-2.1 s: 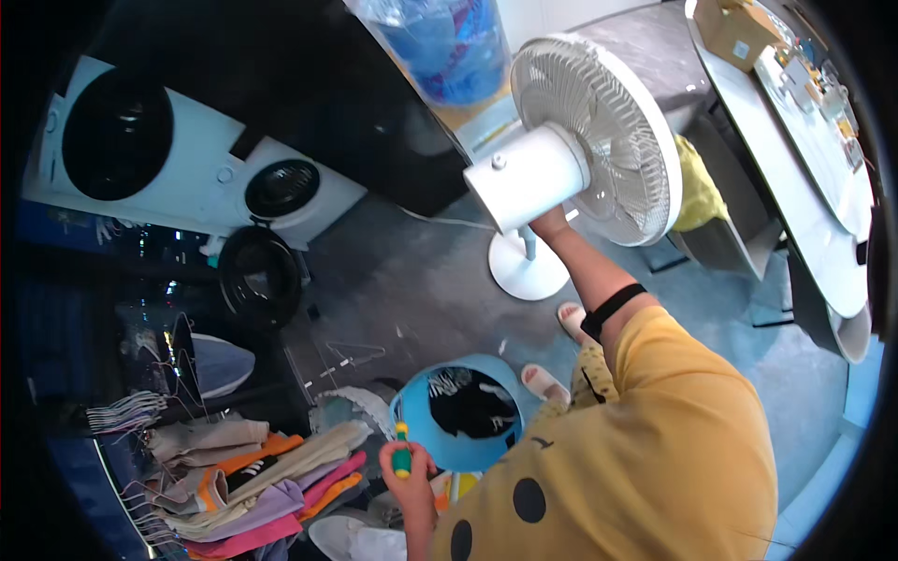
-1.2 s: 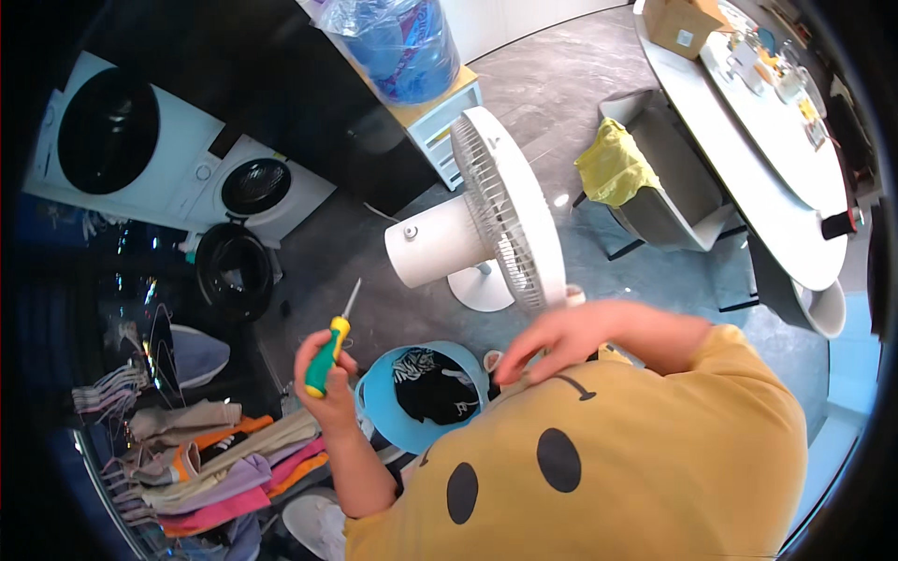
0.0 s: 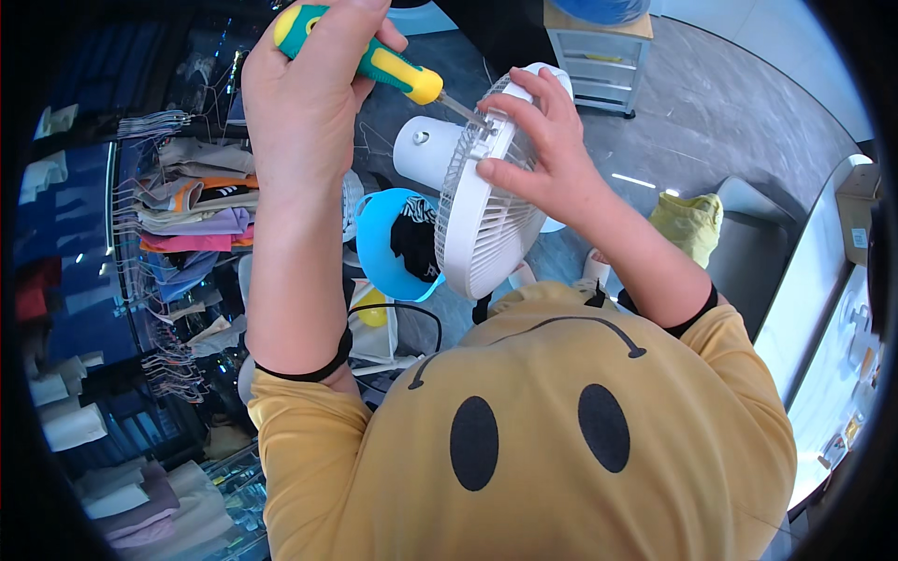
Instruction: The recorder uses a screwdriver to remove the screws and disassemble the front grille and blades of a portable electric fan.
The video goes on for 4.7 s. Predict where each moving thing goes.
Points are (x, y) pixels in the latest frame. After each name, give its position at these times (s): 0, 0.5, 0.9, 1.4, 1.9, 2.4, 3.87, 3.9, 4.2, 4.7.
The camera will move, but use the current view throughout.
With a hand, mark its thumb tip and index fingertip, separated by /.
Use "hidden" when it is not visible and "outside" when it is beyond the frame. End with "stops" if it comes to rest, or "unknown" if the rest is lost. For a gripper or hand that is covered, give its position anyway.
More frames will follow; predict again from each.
green and yellow screwdriver: (386, 67) (393, 73) (398, 81) (403, 67) (386, 90) (418, 64) (414, 82) (413, 82) (420, 74) (431, 65)
left hand: outside/(366, 16) (355, 3)/(365, 22) (356, 14)/(373, 19) (375, 11)/outside (332, 41)/(328, 20) (387, 27)/outside (389, 65)/(413, 3) (391, 59)/(410, 9) (377, 50)/outside (433, 41)/outside

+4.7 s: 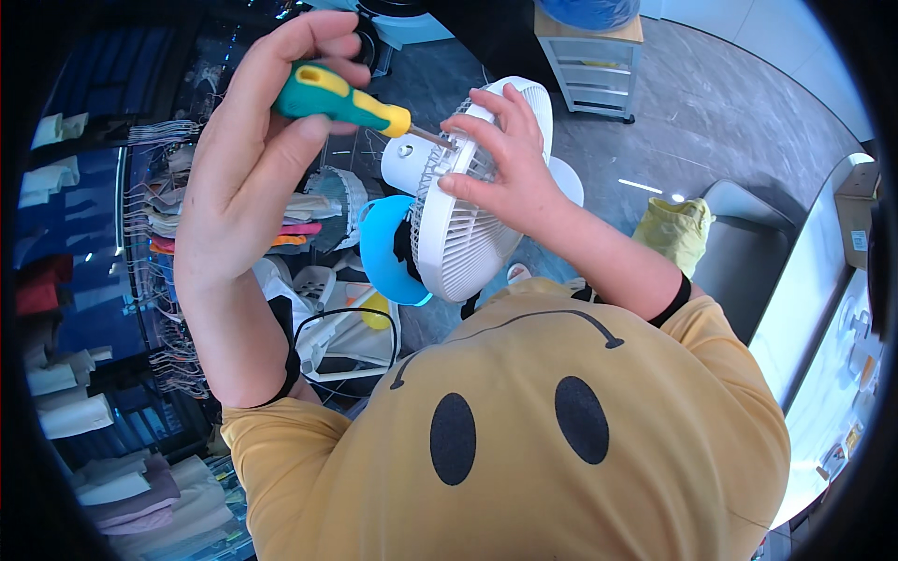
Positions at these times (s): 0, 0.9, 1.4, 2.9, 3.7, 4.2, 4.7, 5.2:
white pedestal fan: (463, 196) (464, 201) (466, 200) (497, 203) (466, 202) stops
green and yellow screwdriver: (361, 108) (354, 110) (355, 109) (352, 141) (327, 99) (319, 165) (309, 168) (299, 232)
left hand: (354, 91)/(364, 40) (321, 87)/(348, 15) (340, 80)/(364, 18) (297, 147)/(311, 103) (281, 72)/(297, 70) (257, 168)/(278, 163) (253, 180)/(262, 155) (276, 195)/(277, 195)
right hand: (450, 189)/(450, 132) (450, 189)/(450, 133) (451, 186)/(453, 132) (437, 183)/(442, 133) (478, 180)/(481, 115) (491, 145)/(481, 138) (484, 148)/(473, 143) (473, 152)/(473, 138)

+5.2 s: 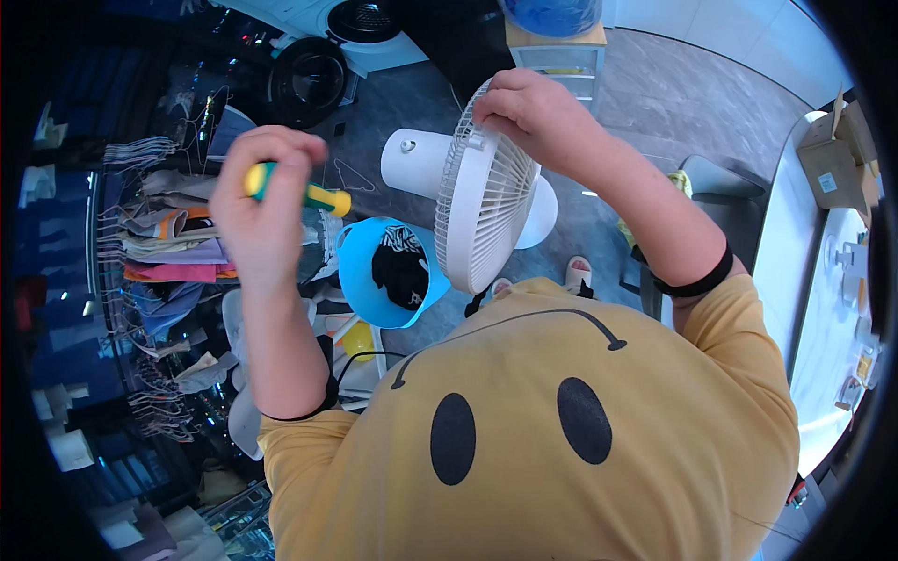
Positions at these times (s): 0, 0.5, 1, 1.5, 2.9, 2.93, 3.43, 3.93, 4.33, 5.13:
green and yellow screwdriver: (320, 198) (395, 207) (449, 215) (450, 216) hidden hidden hidden (436, 168) (387, 235) (387, 223)
small metal screw: hidden hidden (534, 91) (505, 102) hidden hidden hidden hidden hidden hidden
left hand: (296, 155)/(299, 155) (479, 211)/(445, 196) (475, 210)/(445, 198) (477, 210)/(447, 198) (463, 145)/(447, 145) (463, 147)/(447, 145) (470, 155)/(460, 136) (474, 170)/(456, 144) (498, 191)/(462, 166) (492, 179)/(460, 162)
right hand: (486, 128)/(484, 116) (489, 125)/(484, 115) (499, 97)/(489, 90) (488, 113)/(495, 104) (494, 147)/(463, 105) (494, 150)/(462, 108) (498, 148)/(469, 108) (490, 146)/(469, 115) (483, 115)/(498, 114) (467, 99)/(485, 97)

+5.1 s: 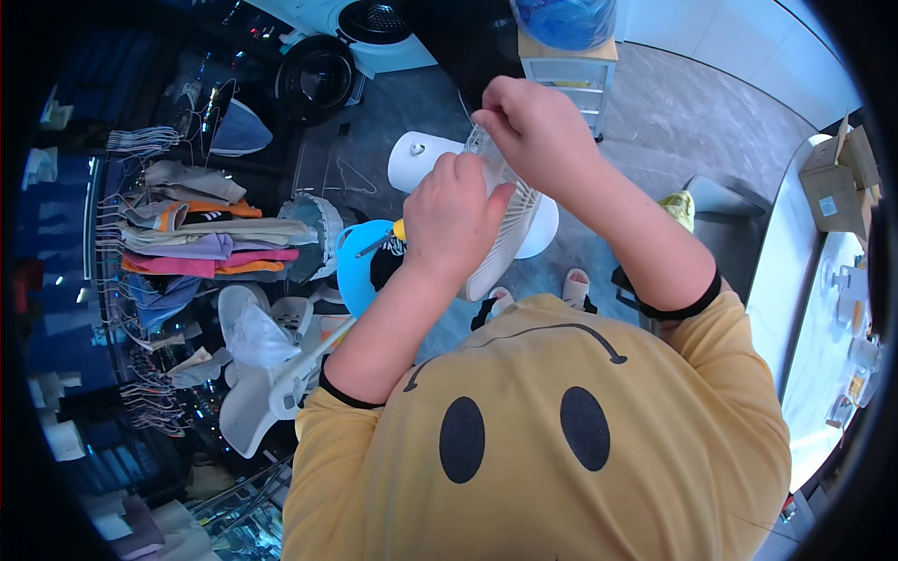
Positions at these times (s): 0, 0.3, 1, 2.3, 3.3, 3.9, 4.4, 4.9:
white pedestal fan: (491, 199) (496, 197) (505, 185) (511, 187) (544, 192) stops
green and yellow screwdriver: (397, 231) (397, 228) (463, 205) (433, 199) (412, 207) (769, 320) (831, 351) (818, 325)
left hand: (503, 193)/(474, 175) (506, 188)/(473, 165) (490, 203)/(461, 175) (465, 200)/(443, 171) (439, 187)/(420, 140) (778, 361)/(799, 357) (807, 351)/(814, 355) (791, 335)/(800, 339)
right hand: (484, 112)/(501, 111) (482, 123)/(496, 126) (562, 125)/(560, 139) (569, 201)/(551, 194) (674, 389)/(675, 379) (761, 361)/(758, 350) (806, 326)/(806, 320) (803, 326)/(808, 320)

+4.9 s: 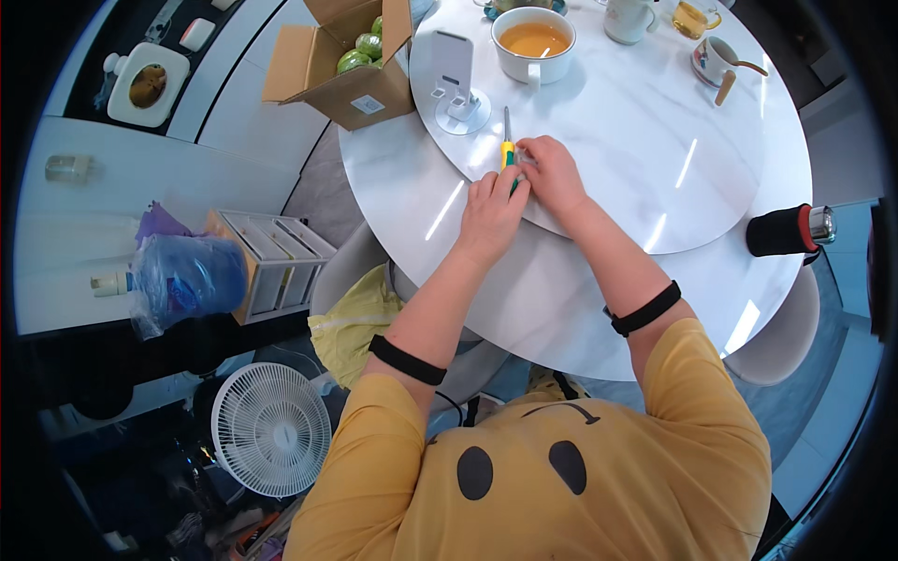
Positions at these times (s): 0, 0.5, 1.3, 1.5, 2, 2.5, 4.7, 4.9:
white pedestal fan: (272, 429) (272, 429) (290, 408) (287, 410) (292, 410) (291, 405) (276, 422) (245, 445)
left hand: (514, 205)/(526, 187) (492, 245)/(493, 211) (317, 455)/(320, 438) (315, 444)/(325, 426) (326, 432)/(338, 415) (304, 420)/(315, 403) (235, 443)/(220, 436) (238, 449)/(222, 442)
right hand: (527, 164)/(521, 151) (550, 142)/(546, 123) (316, 364)/(324, 357) (306, 350)/(312, 350) (331, 375)/(331, 389) (333, 372)/(334, 384) (350, 374)/(351, 379) (303, 361)/(307, 353)

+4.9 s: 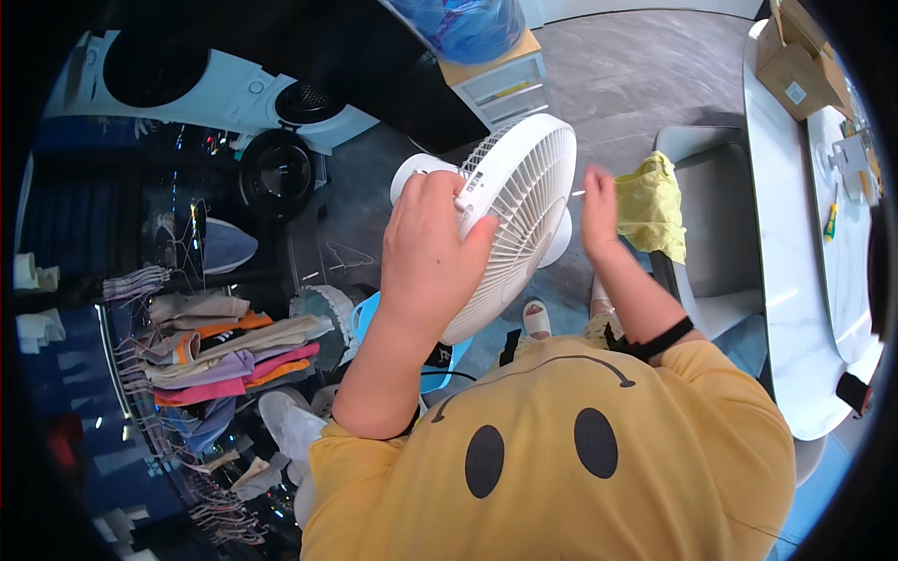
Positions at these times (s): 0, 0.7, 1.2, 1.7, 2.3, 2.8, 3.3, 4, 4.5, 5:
white pedestal fan: (502, 222) (499, 222) (503, 225) (490, 214) (482, 220) (454, 251) (444, 256) (461, 203) (418, 215) (405, 247)
left hand: (485, 219)/(457, 185) (494, 236)/(461, 213) (422, 282)/(386, 232) (446, 306)/(422, 299) (480, 305)/(454, 295) (502, 307)/(472, 303) (492, 307)/(462, 303) (435, 302)/(418, 284) (353, 313)/(360, 289) (336, 330)/(349, 305)
right hand: (579, 179)/(577, 175) (549, 194)/(527, 155) (546, 164)/(525, 127) (575, 112)/(560, 117) (541, 133)/(529, 90) (482, 263)/(453, 258) (462, 264)/(420, 266) (565, 169)/(552, 174) (521, 212)/(501, 216) (511, 245)/(493, 245)

